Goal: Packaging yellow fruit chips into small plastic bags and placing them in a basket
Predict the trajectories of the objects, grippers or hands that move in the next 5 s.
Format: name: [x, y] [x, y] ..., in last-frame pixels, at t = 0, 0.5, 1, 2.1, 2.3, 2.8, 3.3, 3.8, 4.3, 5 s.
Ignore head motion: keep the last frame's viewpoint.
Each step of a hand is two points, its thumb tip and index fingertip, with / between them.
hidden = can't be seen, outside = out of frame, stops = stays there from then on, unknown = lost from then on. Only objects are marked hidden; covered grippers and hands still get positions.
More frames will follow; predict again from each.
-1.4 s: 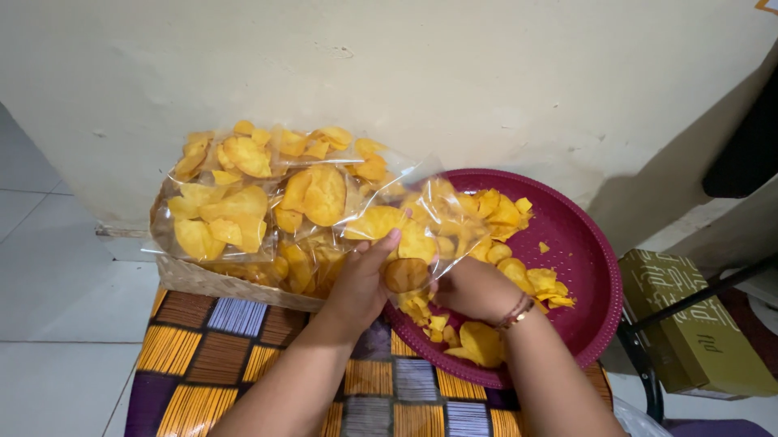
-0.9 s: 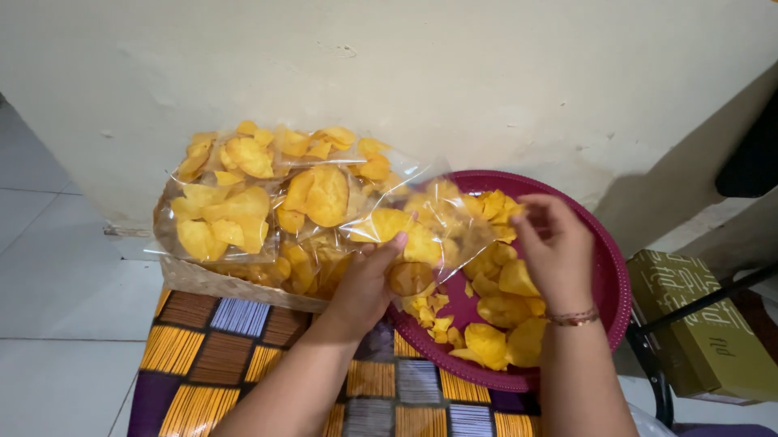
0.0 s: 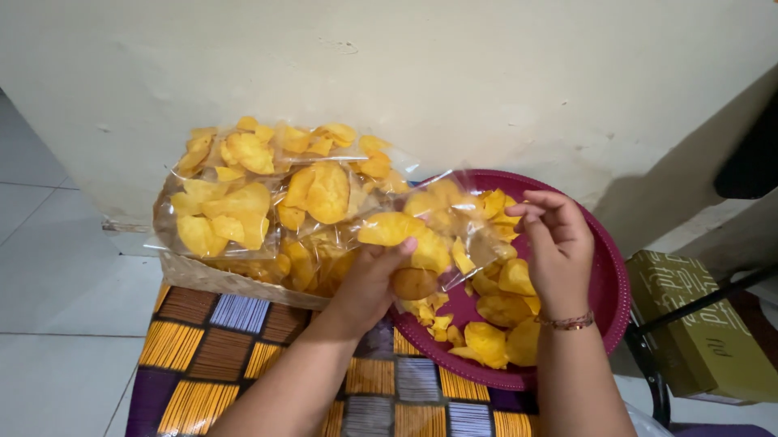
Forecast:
small clear plastic bag of chips: [425, 237] [410, 224] [411, 226] [413, 227] [413, 227] [411, 227] [414, 228] [427, 238] [426, 243] [414, 229]
handful of yellow chip pieces: [438, 325] hidden hidden [432, 331] [433, 332] [429, 330] [458, 278] [496, 211] [461, 245] hidden
left hand: [422, 234]/[430, 238] [394, 221]/[418, 197] [392, 224]/[420, 209] [394, 227]/[424, 220] [396, 227]/[423, 217] [397, 229]/[419, 216] [400, 233]/[421, 227] [421, 248]/[425, 241] [426, 252]/[427, 251] [404, 220]/[422, 209]
right hand: [526, 218]/[520, 194] [444, 326]/[424, 311] [440, 350]/[430, 333] [440, 352]/[428, 336] [441, 350]/[428, 336] [444, 340]/[433, 331] [462, 271]/[458, 260] [504, 218]/[509, 200] [471, 251]/[466, 231] [504, 222]/[502, 206]

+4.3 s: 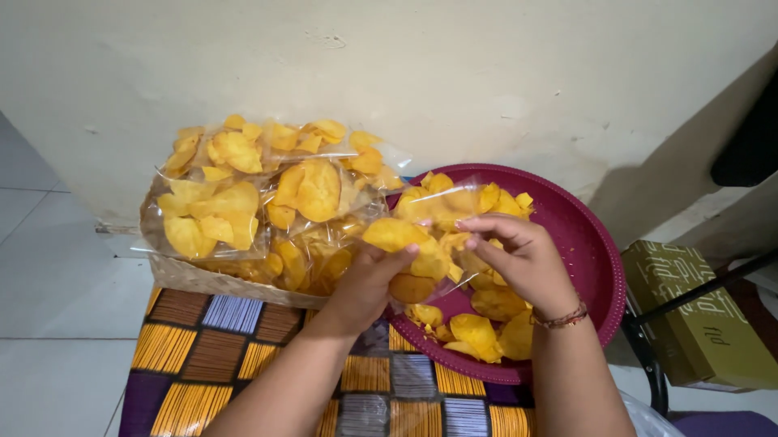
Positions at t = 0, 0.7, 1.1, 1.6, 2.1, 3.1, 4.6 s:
small clear plastic bag of chips: [419, 239] [407, 226] stops
left hand: [420, 249]/[422, 247] [396, 218]/[414, 205] [391, 221]/[410, 205] [393, 229]/[404, 208] [392, 223]/[407, 204] [392, 220]/[407, 211] [397, 233]/[407, 221]
right hand: [465, 246]/[460, 226] [498, 216]/[495, 201] [433, 327]/[420, 316] [434, 318]/[421, 312] [430, 342]/[419, 326] [420, 346]/[417, 328] [488, 234]/[490, 221]

